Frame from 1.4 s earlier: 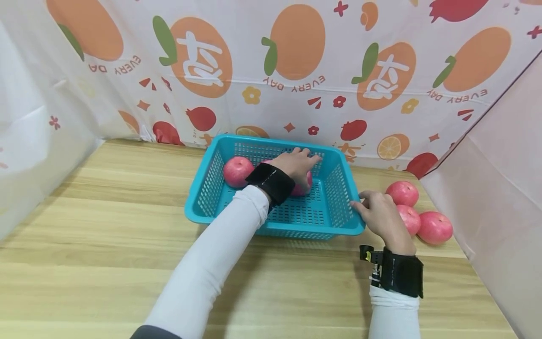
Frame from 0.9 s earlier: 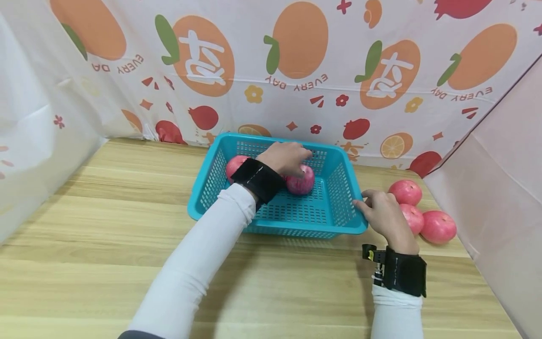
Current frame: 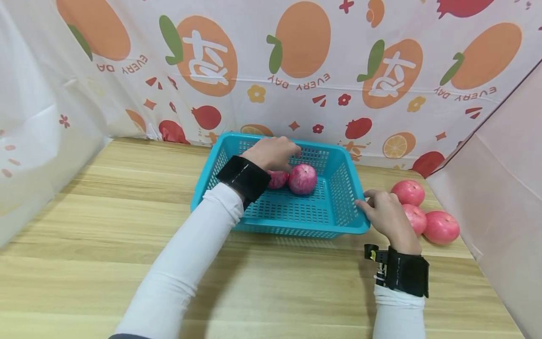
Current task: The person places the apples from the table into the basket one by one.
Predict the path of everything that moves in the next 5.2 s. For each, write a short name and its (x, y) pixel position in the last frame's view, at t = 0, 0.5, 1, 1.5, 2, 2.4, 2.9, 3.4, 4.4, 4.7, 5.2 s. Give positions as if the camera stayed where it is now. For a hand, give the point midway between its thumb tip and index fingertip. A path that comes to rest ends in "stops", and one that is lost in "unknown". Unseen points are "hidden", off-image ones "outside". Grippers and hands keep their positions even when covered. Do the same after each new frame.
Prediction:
left hand: (283, 165) (275, 163) (263, 158) (246, 155) (233, 155) (224, 154) (213, 156) (207, 157) (205, 158) (202, 155) (201, 153)

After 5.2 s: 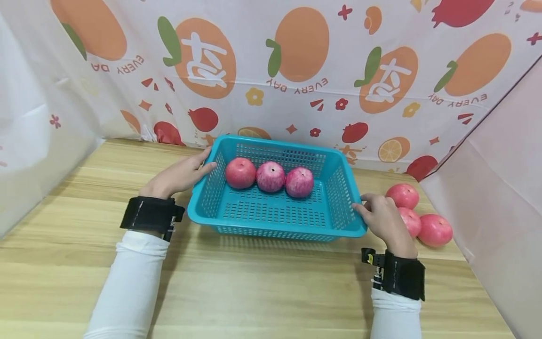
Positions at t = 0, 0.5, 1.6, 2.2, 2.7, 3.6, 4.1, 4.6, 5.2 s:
right hand: (342, 203) (342, 202) (370, 194) (378, 196) (382, 197) (387, 201) (385, 205) (385, 209) (382, 212)

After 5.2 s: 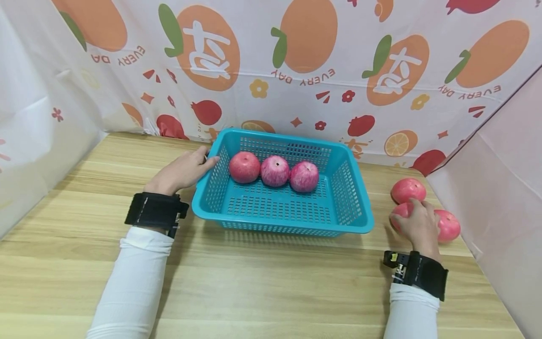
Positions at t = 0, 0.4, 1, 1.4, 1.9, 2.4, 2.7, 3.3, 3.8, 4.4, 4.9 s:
red apple: (405, 219) (405, 219) (403, 219) (401, 220) (400, 220) (401, 219) (401, 217) (399, 215) (398, 205) (399, 200) (396, 193)
right hand: (389, 208) (388, 210) (385, 214) (383, 215) (383, 215) (386, 213) (386, 211) (385, 207) (387, 199) (388, 190) (384, 182)

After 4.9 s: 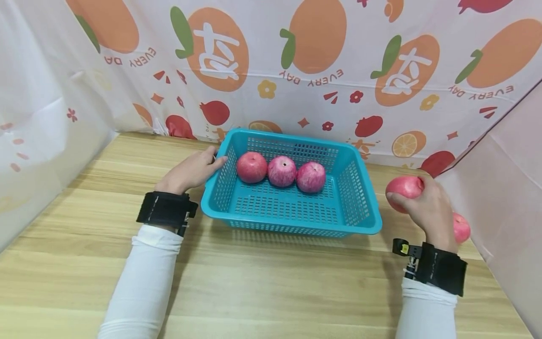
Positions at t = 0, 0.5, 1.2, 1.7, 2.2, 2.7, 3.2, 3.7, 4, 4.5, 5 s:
red apple: (404, 194) (404, 188) (397, 180) (391, 175) (383, 168) (377, 167) (367, 162) (357, 161) (346, 162) (335, 163) (326, 165)
right hand: (392, 183) (392, 180) (385, 171) (380, 166) (371, 160) (362, 160) (352, 155) (341, 155) (330, 157) (318, 159) (309, 161)

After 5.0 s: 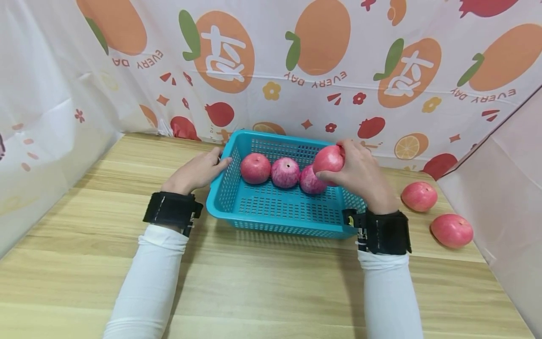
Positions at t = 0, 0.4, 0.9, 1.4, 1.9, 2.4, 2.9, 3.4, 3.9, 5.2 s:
red apple: (330, 165) (322, 164) (311, 163) (302, 164) (287, 165) (278, 164) (271, 165) (263, 171) (259, 179) (253, 191)
right hand: (313, 161) (305, 162) (293, 160) (284, 161) (267, 164) (258, 165) (250, 162) (242, 167) (236, 175) (228, 187)

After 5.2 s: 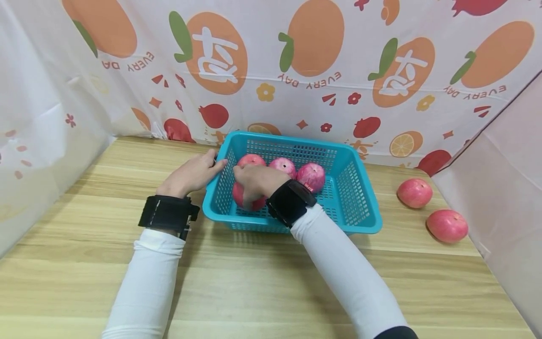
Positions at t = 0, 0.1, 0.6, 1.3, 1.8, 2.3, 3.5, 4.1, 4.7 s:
right hand: (224, 191) (224, 191) (219, 192) (221, 198) (221, 197) (228, 183) (261, 163) (279, 165) (292, 162)

